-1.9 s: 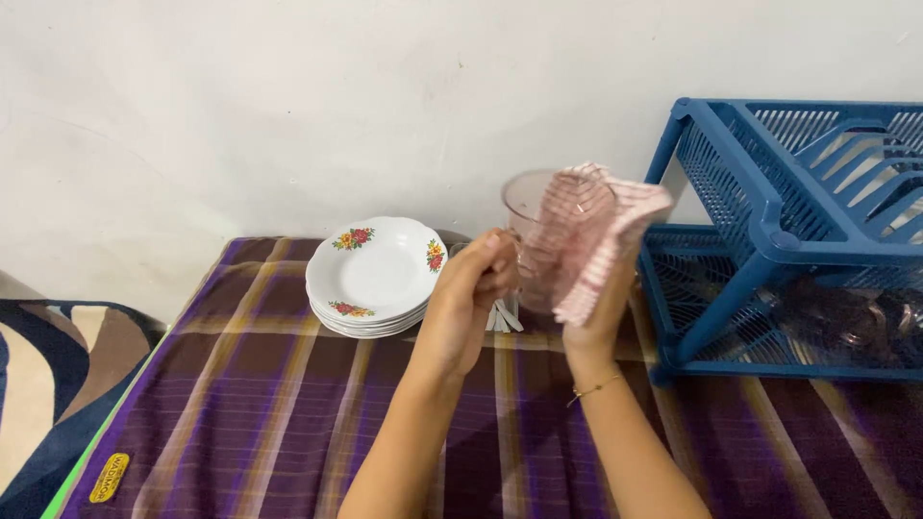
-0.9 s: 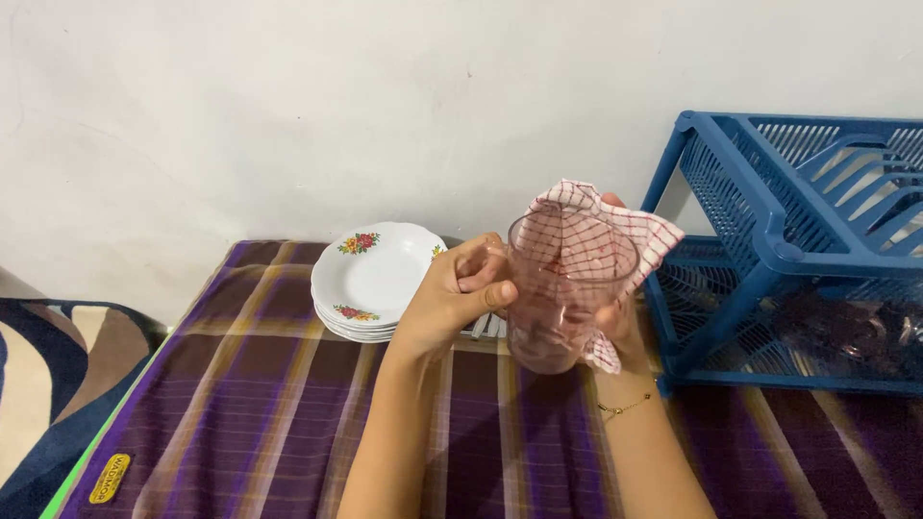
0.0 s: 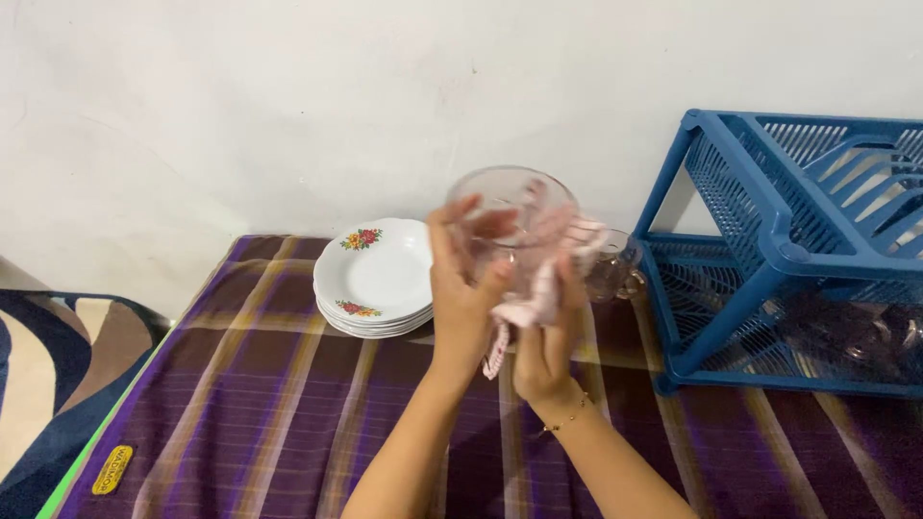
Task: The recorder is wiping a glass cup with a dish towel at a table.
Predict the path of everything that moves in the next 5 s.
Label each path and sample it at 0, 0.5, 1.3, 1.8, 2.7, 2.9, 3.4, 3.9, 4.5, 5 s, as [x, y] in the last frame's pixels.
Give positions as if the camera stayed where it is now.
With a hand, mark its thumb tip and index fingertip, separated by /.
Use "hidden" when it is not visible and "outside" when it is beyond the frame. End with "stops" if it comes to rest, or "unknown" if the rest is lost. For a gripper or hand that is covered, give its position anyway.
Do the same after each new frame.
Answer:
pink-tinted glass mug: [511, 242] [526, 257] [536, 259] [589, 298] [587, 296] [522, 252] [571, 287] [542, 261] [494, 240] [557, 265]
red and white checked dish towel: [548, 277] [567, 281] [585, 295] [690, 281] [686, 277] [566, 283] [672, 265] [590, 280] [537, 299] [610, 283]
left hand: [512, 260]/[475, 200] [511, 251]/[496, 208] [524, 278]/[502, 209] [589, 317]/[573, 245] [580, 323]/[566, 242] [501, 266]/[494, 206] [570, 308]/[551, 233] [534, 285]/[510, 207] [498, 273]/[462, 203] [552, 300]/[515, 214]
right hand: [528, 313]/[558, 258] [549, 309]/[581, 255] [540, 338]/[568, 301] [583, 318]/[584, 282] [568, 313]/[614, 290] [536, 318]/[569, 271] [552, 307]/[588, 262] [564, 308]/[619, 258] [517, 325]/[574, 267] [566, 306]/[585, 240]

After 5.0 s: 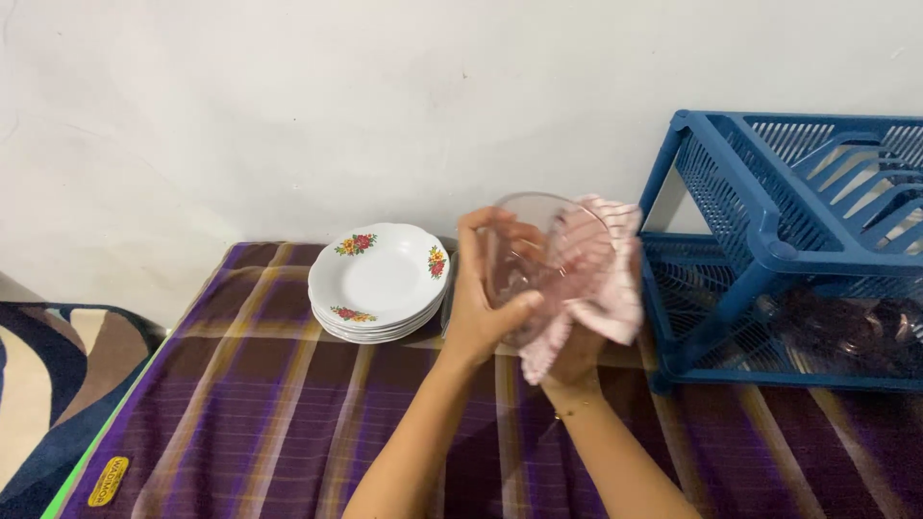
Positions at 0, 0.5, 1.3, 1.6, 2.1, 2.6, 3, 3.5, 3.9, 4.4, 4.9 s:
pink-tinted glass mug: [545, 264] [566, 286] [562, 280] [566, 278] [542, 260] [522, 257] [543, 264] [521, 259] [576, 286] [508, 256] [554, 277]
red and white checked dish towel: [598, 281] [650, 290] [648, 293] [651, 289] [599, 293] [570, 294] [602, 284] [562, 294] [664, 270] [540, 302] [621, 267]
left hand: [540, 299]/[503, 214] [554, 325]/[539, 233] [558, 342]/[519, 229] [564, 333]/[524, 226] [544, 311]/[482, 211] [527, 291]/[477, 209] [542, 300]/[497, 212] [524, 284]/[474, 208] [576, 322]/[537, 229] [509, 277]/[468, 210] [556, 301]/[520, 224]
right hand: [555, 304]/[574, 238] [570, 312]/[590, 252] [529, 329]/[558, 283] [532, 322]/[542, 277] [556, 321]/[565, 278] [523, 325]/[569, 287] [542, 319]/[573, 260] [550, 313]/[583, 259] [587, 298]/[642, 294] [535, 315]/[566, 262] [573, 309]/[593, 283]

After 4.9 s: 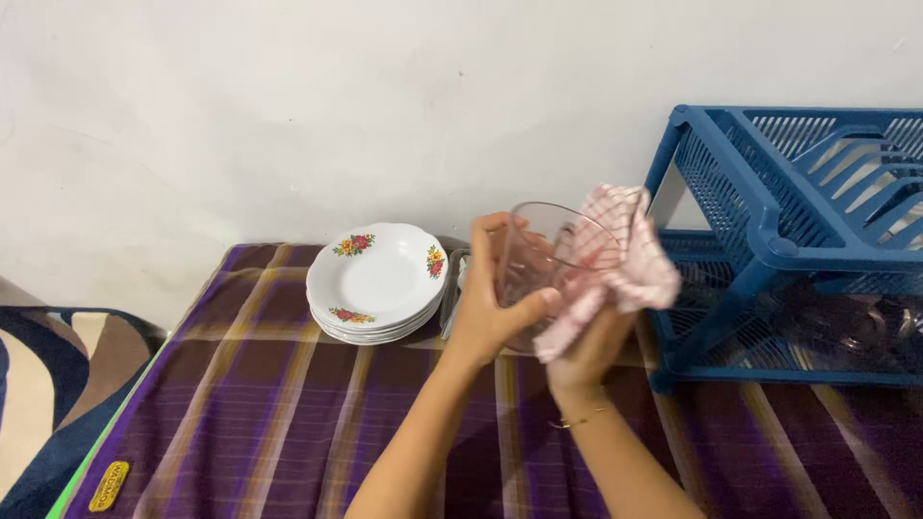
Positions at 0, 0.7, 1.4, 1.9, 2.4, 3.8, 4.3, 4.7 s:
pink-tinted glass mug: [551, 274] [538, 264] [516, 246] [503, 257] [551, 280] [509, 255] [538, 266] [513, 253]
red and white checked dish towel: [617, 264] [601, 266] [535, 292] [528, 317] [619, 279] [554, 308] [605, 245] [555, 266]
left hand: [553, 297]/[517, 222] [540, 288]/[498, 216] [514, 266]/[485, 209] [444, 249]/[490, 195] [512, 268]/[547, 226] [447, 248]/[493, 195] [491, 237]/[527, 216] [463, 235]/[503, 202]
right hand: [571, 306]/[590, 280] [601, 278]/[621, 225] [520, 312]/[552, 259] [504, 337]/[558, 289] [537, 307]/[581, 273] [533, 336]/[558, 300] [565, 286]/[579, 256] [536, 295]/[560, 254]

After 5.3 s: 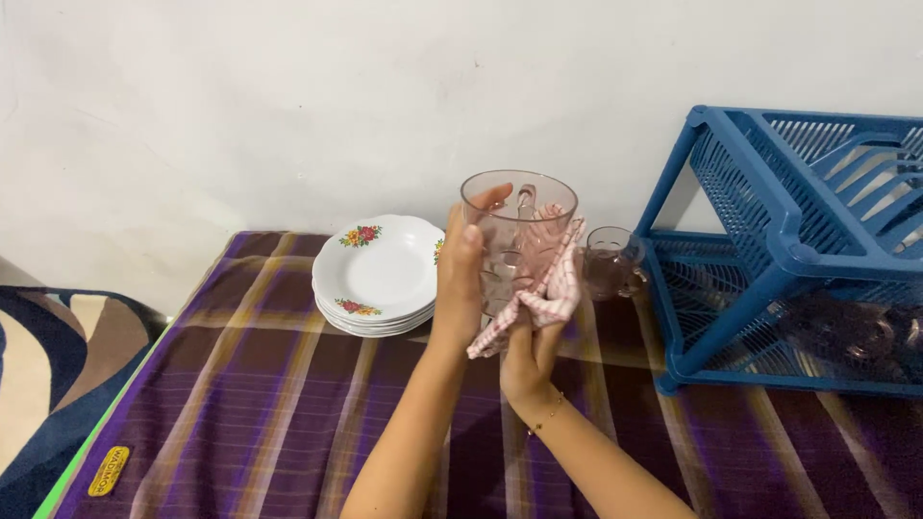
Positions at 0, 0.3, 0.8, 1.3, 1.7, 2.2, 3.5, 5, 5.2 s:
pink-tinted glass mug: [516, 248] [553, 269] [527, 240] [565, 289] [545, 243] [564, 277] [556, 225] [548, 219] [559, 217]
red and white checked dish towel: [545, 285] [630, 257] [557, 283] [641, 276] [572, 278] [637, 258] [589, 261] [585, 238] [573, 239]
left hand: [470, 227]/[500, 186] [503, 236]/[564, 223] [482, 229]/[510, 187] [541, 264]/[585, 242] [516, 250]/[528, 196] [536, 266]/[565, 218] [478, 221]/[500, 249] [495, 222]/[511, 256] [508, 235]/[540, 231]
right hand: [525, 309]/[555, 269] [595, 302]/[639, 260] [527, 304]/[559, 275] [610, 279]/[653, 249] [526, 304]/[575, 279] [611, 295]/[660, 255] [534, 272]/[605, 229] [547, 251]/[611, 211] [540, 260]/[552, 242]

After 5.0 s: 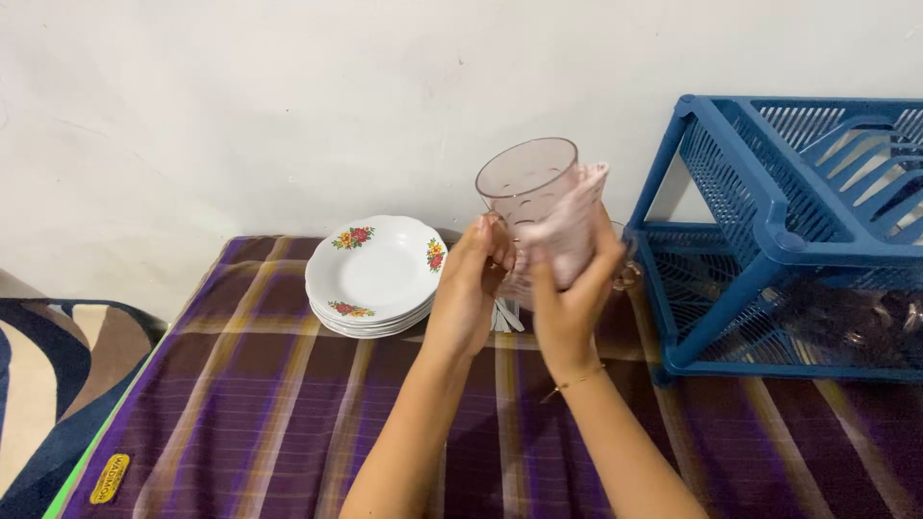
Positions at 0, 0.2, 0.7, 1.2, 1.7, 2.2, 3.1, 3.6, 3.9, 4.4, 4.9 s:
pink-tinted glass mug: [531, 213] [541, 210] [527, 217] [558, 226] [545, 234] [519, 194] [552, 239] [520, 210] [551, 234] [549, 196] [522, 232]
red and white checked dish towel: [568, 231] [556, 232] [564, 230] [614, 191] [595, 216] [541, 211] [594, 225] [566, 233] [600, 236] [640, 221] [603, 231]
left hand: [478, 218]/[495, 251] [492, 230]/[524, 225] [485, 218]/[499, 242] [508, 220]/[517, 253] [499, 230]/[497, 254] [478, 220]/[499, 221] [515, 236]/[533, 251] [467, 214]/[483, 239] [501, 227]/[509, 248] [531, 244]/[523, 219] [546, 301]/[488, 169]
right hand: [532, 245]/[593, 203] [525, 254]/[534, 236] [533, 260]/[592, 218] [618, 230]/[618, 191] [578, 241]/[611, 194] [512, 254]/[566, 207] [576, 248]/[618, 195] [552, 257]/[588, 219] [579, 251]/[627, 204] [559, 251]/[607, 191] [555, 278]/[598, 199]

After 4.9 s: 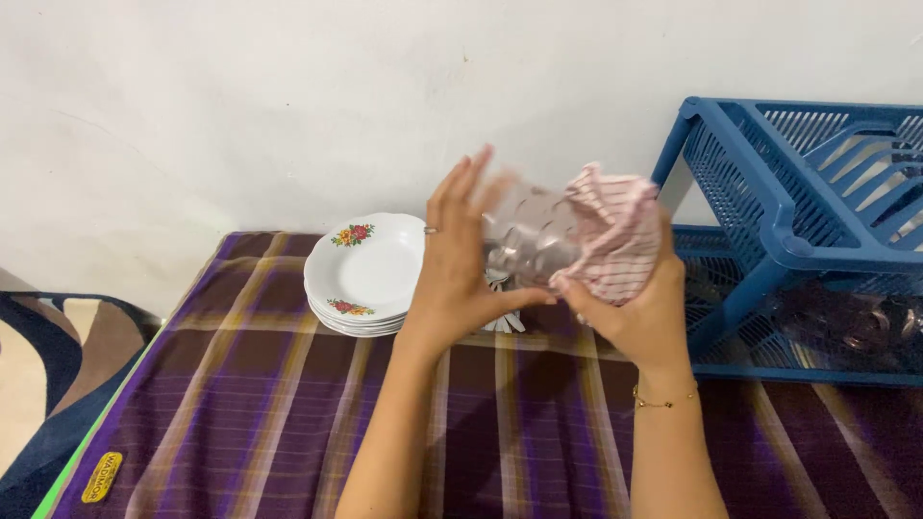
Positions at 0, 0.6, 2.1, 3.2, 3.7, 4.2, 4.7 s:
pink-tinted glass mug: [534, 234] [532, 259] [515, 265] [541, 248] [536, 260] [535, 253] [533, 247]
red and white checked dish towel: [614, 234] [590, 227] [515, 262] [617, 219] [581, 243] [506, 269] [589, 227]
left hand: [555, 303]/[502, 169] [542, 306]/[546, 210] [527, 254]/[520, 212] [542, 282]/[548, 206] [540, 292]/[551, 226] [523, 271]/[521, 216] [533, 284]/[533, 205]
right hand: [565, 280]/[609, 201] [612, 236]/[589, 213] [502, 295]/[502, 264] [602, 246]/[586, 216] [576, 257]/[579, 212] [500, 290]/[495, 267] [587, 246]/[578, 228]

